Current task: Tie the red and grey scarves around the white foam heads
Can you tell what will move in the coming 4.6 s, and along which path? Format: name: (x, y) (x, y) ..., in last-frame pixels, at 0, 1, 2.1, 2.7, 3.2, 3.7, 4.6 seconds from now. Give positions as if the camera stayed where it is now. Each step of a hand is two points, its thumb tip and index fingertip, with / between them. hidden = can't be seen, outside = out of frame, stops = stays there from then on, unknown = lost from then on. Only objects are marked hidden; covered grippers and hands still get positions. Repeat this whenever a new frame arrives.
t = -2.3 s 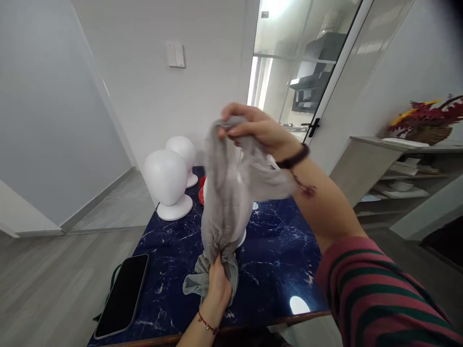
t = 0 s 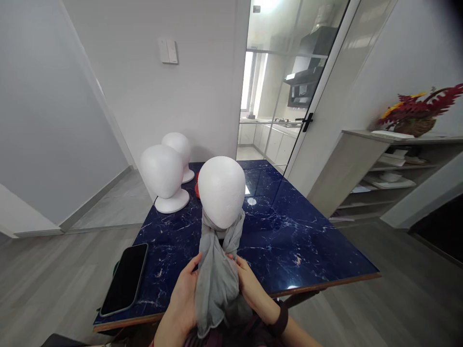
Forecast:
grey scarf: (218, 272) (219, 255) (224, 246) (231, 249) (236, 248) (234, 249) (222, 233)
left hand: (205, 254)/(212, 246) (217, 268)/(215, 255) (222, 247)/(226, 238) (218, 238)/(226, 236) (223, 245)/(233, 235) (223, 246)/(226, 229) (182, 238)/(185, 234)
right hand: (226, 255)/(219, 256) (220, 268)/(219, 251) (227, 246)/(228, 241) (232, 240)/(228, 240) (239, 234)/(239, 236) (236, 231)/(230, 235) (242, 230)/(245, 215)

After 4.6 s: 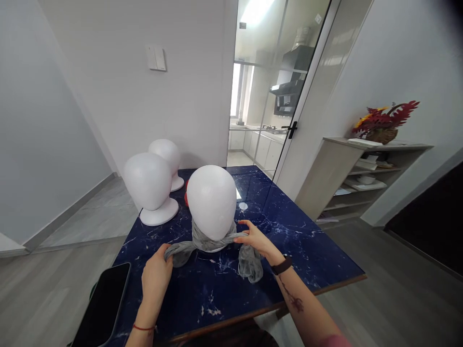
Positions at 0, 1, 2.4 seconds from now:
grey scarf: (214, 245) (217, 271) (218, 271)
left hand: (170, 253)/(174, 248) (207, 255)/(200, 250) (208, 262)/(204, 251)
right hand: (234, 240)/(237, 223) (223, 260)/(224, 255) (232, 226)/(227, 224)

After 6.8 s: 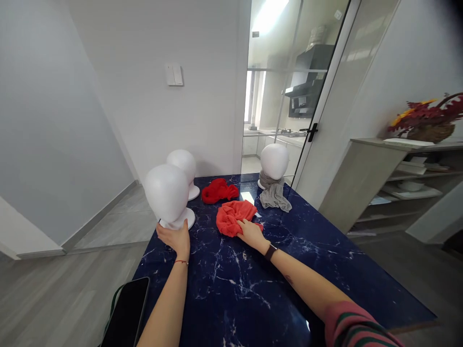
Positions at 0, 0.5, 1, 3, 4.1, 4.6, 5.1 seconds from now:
white foam head: (167, 197) (169, 195) (225, 204) (218, 205) stops
coral red scarf: (234, 218) (245, 224) (279, 227) (289, 229) (296, 234) (265, 252) (246, 253)
left hand: (186, 220)/(160, 222) (190, 215)/(166, 215) (236, 229)/(215, 218) (263, 258)/(272, 253) (254, 263)/(263, 251) (216, 259)/(216, 243) (169, 277)/(167, 260)
right hand: (238, 232)/(236, 222) (257, 236)/(250, 233) (297, 219)/(287, 211) (294, 207)/(282, 210) unknown

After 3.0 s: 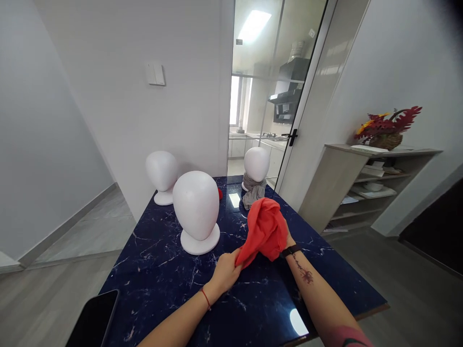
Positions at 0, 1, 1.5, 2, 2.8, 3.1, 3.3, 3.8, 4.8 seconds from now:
coral red scarf: (265, 230) (270, 235) (239, 255) (218, 258) (220, 274) (224, 274) (224, 273) (222, 297) (227, 283)
left hand: (241, 261)/(249, 256) (230, 267)/(240, 254) (189, 266)/(190, 249) (135, 290)/(135, 271) (118, 291)/(114, 272) (136, 323)/(148, 283) (162, 314)/(176, 287) (135, 300)/(141, 309) (158, 308)/(164, 295)

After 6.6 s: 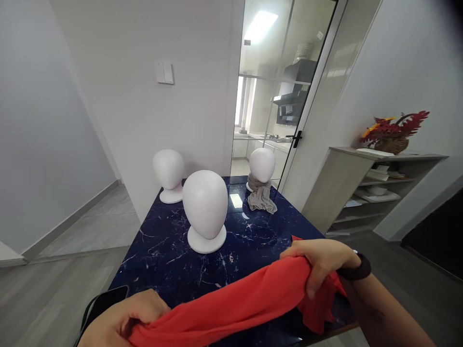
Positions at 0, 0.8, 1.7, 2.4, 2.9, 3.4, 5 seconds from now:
coral red scarf: (242, 301) (258, 263) (231, 169) (229, 173) (234, 184) (260, 217) (235, 238)
left hand: outside (247, 337)/(262, 273) (155, 220)/(165, 216) (127, 224)/(123, 219) (138, 211)/(139, 216) (156, 276)/(175, 245) (186, 230)/(186, 228)
right hand: (317, 306)/(288, 283) (276, 251)/(248, 247) (263, 159)/(259, 163) (273, 148)/(272, 158) (290, 159)/(294, 167) (282, 176)/(272, 181) unknown

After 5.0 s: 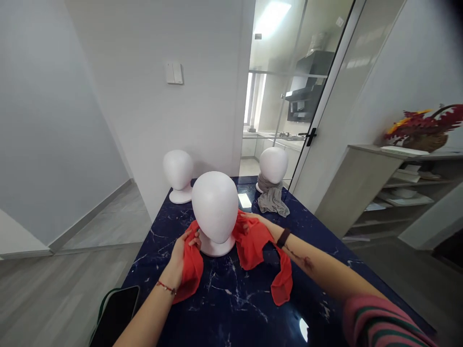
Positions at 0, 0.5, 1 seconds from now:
coral red scarf: (246, 241) (236, 262) (234, 269)
left hand: (195, 231)/(195, 229) (213, 237)/(199, 226) (220, 237)/(203, 229)

